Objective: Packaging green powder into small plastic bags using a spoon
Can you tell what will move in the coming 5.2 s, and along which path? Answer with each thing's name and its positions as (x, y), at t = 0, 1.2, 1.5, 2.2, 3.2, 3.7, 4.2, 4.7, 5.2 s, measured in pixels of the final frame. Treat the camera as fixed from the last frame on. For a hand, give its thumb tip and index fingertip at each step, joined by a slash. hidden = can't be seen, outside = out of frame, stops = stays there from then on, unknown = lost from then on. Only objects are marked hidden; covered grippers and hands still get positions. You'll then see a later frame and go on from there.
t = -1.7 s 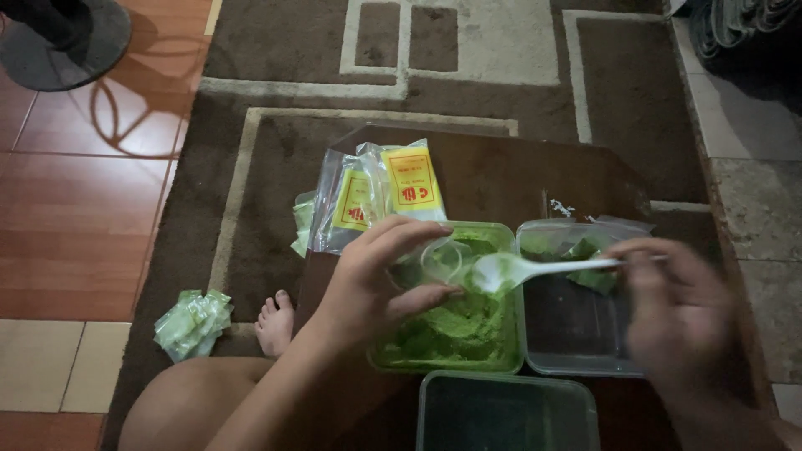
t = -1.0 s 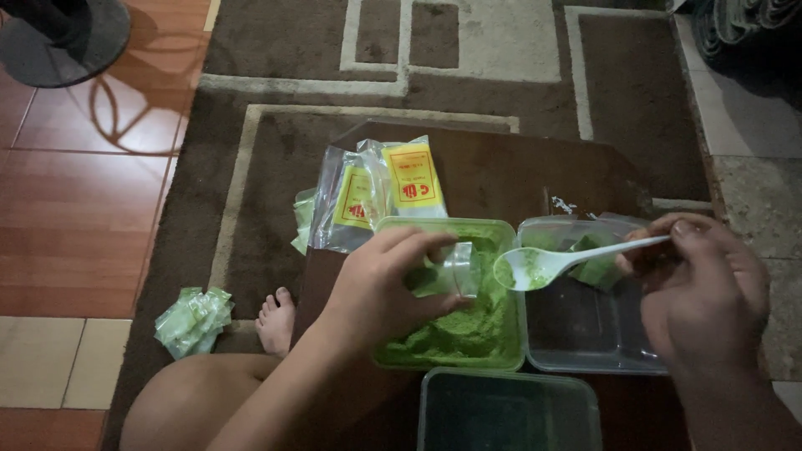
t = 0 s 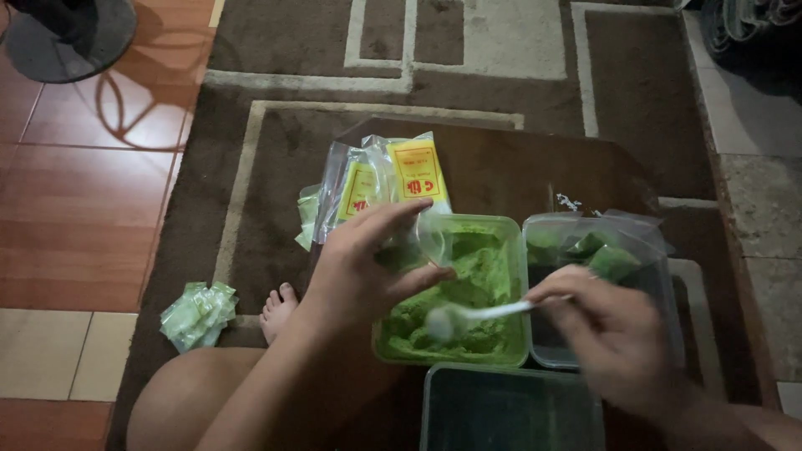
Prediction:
white plastic spoon: (491, 312) (530, 308) (531, 289) (504, 311) (494, 314) (498, 293) (481, 305) (493, 277) (485, 268)
right hand: (546, 303)/(526, 301) (571, 283)/(551, 289) (592, 273)/(575, 284) (556, 342)/(527, 336) (524, 351)/(511, 342) (524, 341)/(511, 324) (512, 355)/(493, 339) (543, 314)/(519, 301) (535, 309)/(507, 294)

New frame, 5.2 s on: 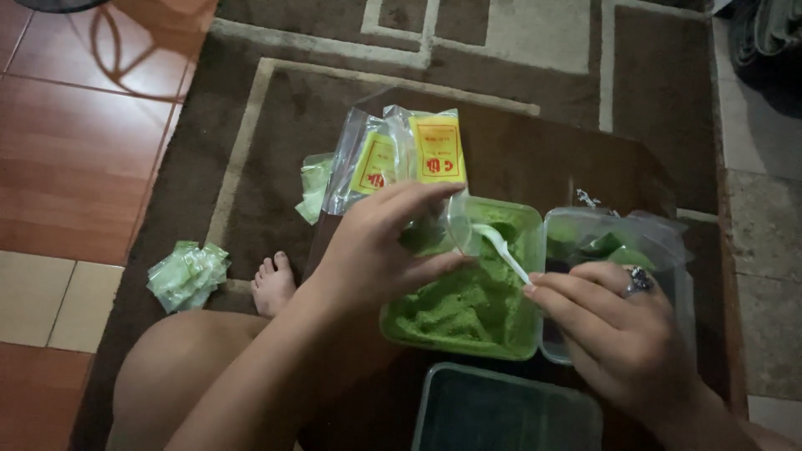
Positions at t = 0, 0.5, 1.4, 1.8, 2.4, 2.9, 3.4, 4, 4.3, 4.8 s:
white plastic spoon: (510, 259) (503, 264) (498, 284) (507, 300) (513, 333) (513, 305) (484, 302) (492, 284) (506, 263) (510, 259)
small clear plastic cup: (441, 225) (444, 230) (423, 215) (424, 217) (425, 217) stops
left hand: (469, 266)/(462, 191) (466, 259)/(460, 191) (457, 252)/(440, 174) (456, 253)/(440, 173) (457, 255)/(444, 179) (459, 259)/(452, 183) stops
right hand: (558, 306)/(531, 288) (562, 317)/(529, 299) (572, 344)/(534, 320) (584, 342)/(546, 320) (590, 344)/(561, 334) (580, 296)/(556, 300) (550, 308)/(524, 303) (555, 299)/(535, 292) (563, 295)/(541, 284) (561, 299)/(546, 278)

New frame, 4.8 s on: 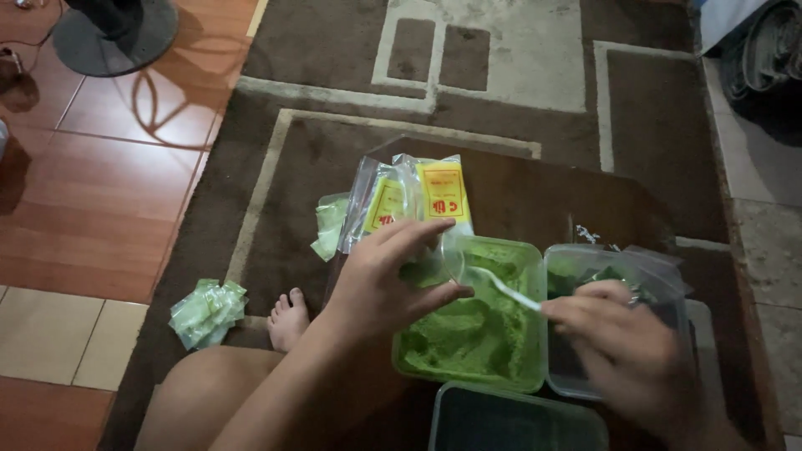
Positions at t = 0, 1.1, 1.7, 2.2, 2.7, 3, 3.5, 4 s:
white plastic spoon: (511, 292) (572, 277) (556, 295) (551, 301) (527, 318) (549, 312) (586, 280) (546, 310)
small clear plastic cup: (434, 261) (438, 265) (466, 289) (468, 293) (468, 291) (466, 289) (441, 269) (442, 267)
left hand: (466, 295)/(452, 224) (470, 301)/(457, 231) (487, 320)/(486, 259) (488, 321)/(489, 263) (495, 322)/(492, 265) (494, 317)/(490, 261) (471, 307)/(464, 236) (471, 303)/(462, 236)
right hand: (561, 330)/(545, 310) (670, 268)/(653, 265) (647, 295)/(621, 295) (624, 310)/(594, 307) (598, 356)/(575, 342) (639, 376)/(617, 358) (713, 289)/(681, 282) (605, 291)/(585, 298)

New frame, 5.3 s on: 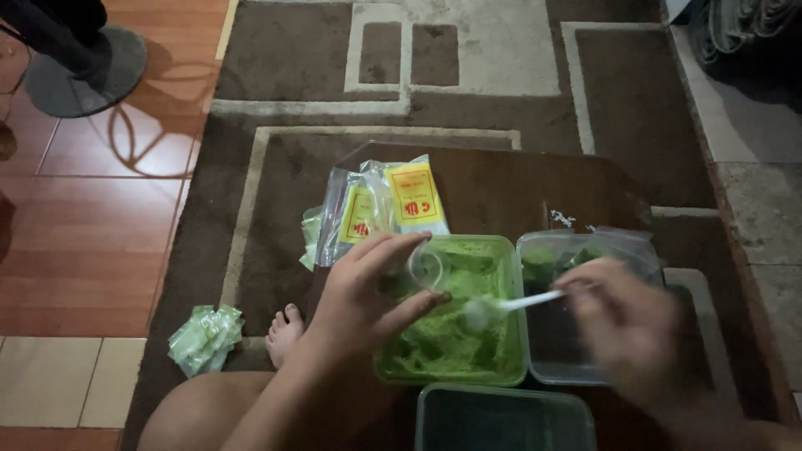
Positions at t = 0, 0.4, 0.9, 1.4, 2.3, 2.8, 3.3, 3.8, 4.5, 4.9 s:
white plastic spoon: (520, 303) (538, 288) (533, 279) (556, 275) (565, 269) (494, 321) (508, 311) (563, 271) (519, 305) (504, 309)
small clear plastic cup: (415, 272) (416, 274) (447, 293) (428, 279) (435, 286) (443, 294) (422, 278) (424, 279) (442, 291) (421, 275)
left hand: (442, 301)/(430, 236) (444, 297)/(431, 244) (468, 315)/(456, 264) (454, 307)/(440, 248) (463, 315)/(447, 256) (472, 321)/(463, 263) (452, 305)/(440, 243) (450, 303)/(438, 245) (468, 315)/(456, 260) (454, 303)/(439, 243)
right hand: (578, 288)/(558, 292) (603, 259)/(584, 262) (622, 261)/(602, 262) (688, 280)/(649, 276) (661, 244)/(632, 245) (568, 366)/(544, 355) (562, 309)/(543, 313) (647, 241)/(626, 244) (619, 339)/(592, 333) (554, 306)/(539, 305)

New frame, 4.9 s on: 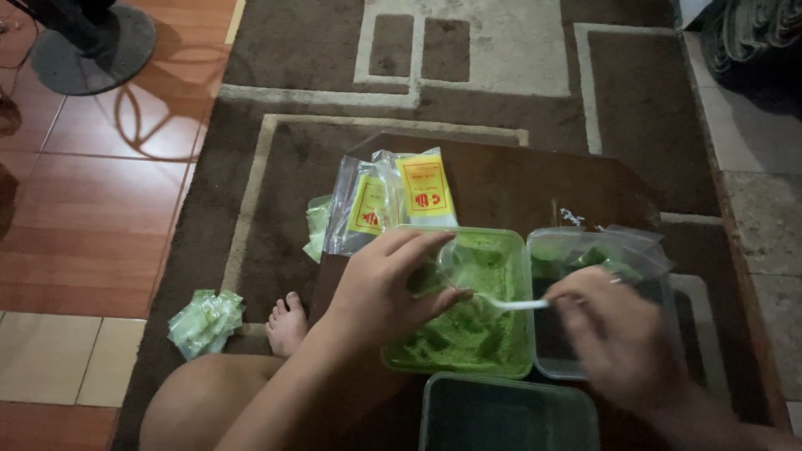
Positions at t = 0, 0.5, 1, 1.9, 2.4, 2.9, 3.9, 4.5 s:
white plastic spoon: (514, 304) (574, 270) (521, 303) (571, 276) (548, 277) (525, 296) (517, 308) (526, 304)
small clear plastic cup: (434, 267) (440, 271) (456, 284) (439, 263) (460, 283) (460, 289) (457, 287) (432, 256)
left hand: (465, 296)/(453, 236) (466, 298)/(454, 241) (480, 308)/(473, 255) (468, 295)/(455, 229) (485, 310)/(476, 253) (489, 315)/(481, 257) (485, 311)/(479, 255) (457, 284)/(447, 224)
right hand: (564, 303)/(549, 302) (670, 248)/(649, 248) (598, 343)/(583, 336) (657, 245)/(638, 247) (646, 271)/(613, 265) (604, 316)/(572, 311) (608, 374)/(573, 344) (567, 301)/(554, 304)

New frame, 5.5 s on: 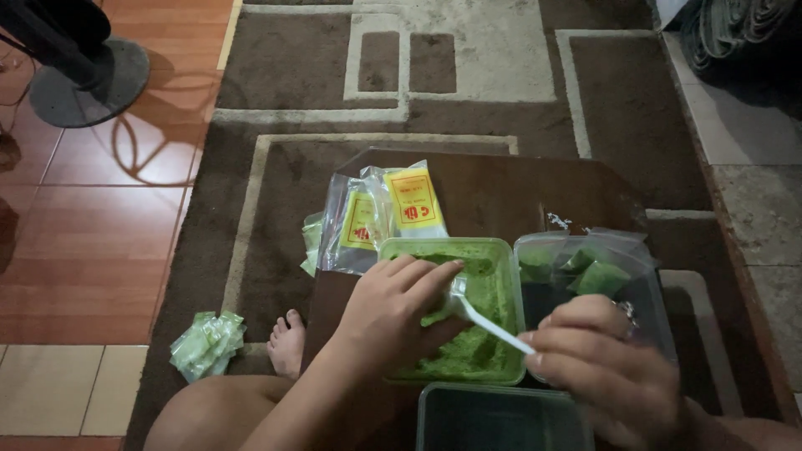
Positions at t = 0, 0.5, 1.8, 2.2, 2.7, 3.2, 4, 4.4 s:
white plastic spoon: (490, 326) (551, 273) (523, 318) (501, 313) (567, 274) (497, 330) (502, 306) (500, 306)
small clear plastic cup: (442, 298) (430, 282) (450, 301) (421, 272) (440, 284) (455, 304) (432, 279) hidden
left hand: (473, 317)/(461, 268) (453, 308)/(445, 254) (472, 322)/(463, 273) (456, 296)/(432, 243) (465, 310)/(447, 260) (482, 331)/(471, 274) (453, 300)/(442, 257) (442, 287)/(434, 284)
right hand: (556, 387)/(533, 360) (647, 260)/(626, 260) (610, 366)/(604, 356) (552, 305)/(533, 309) (652, 241)/(626, 249) (567, 398)/(550, 370) (534, 324)/(528, 311) (540, 316)/(530, 310)

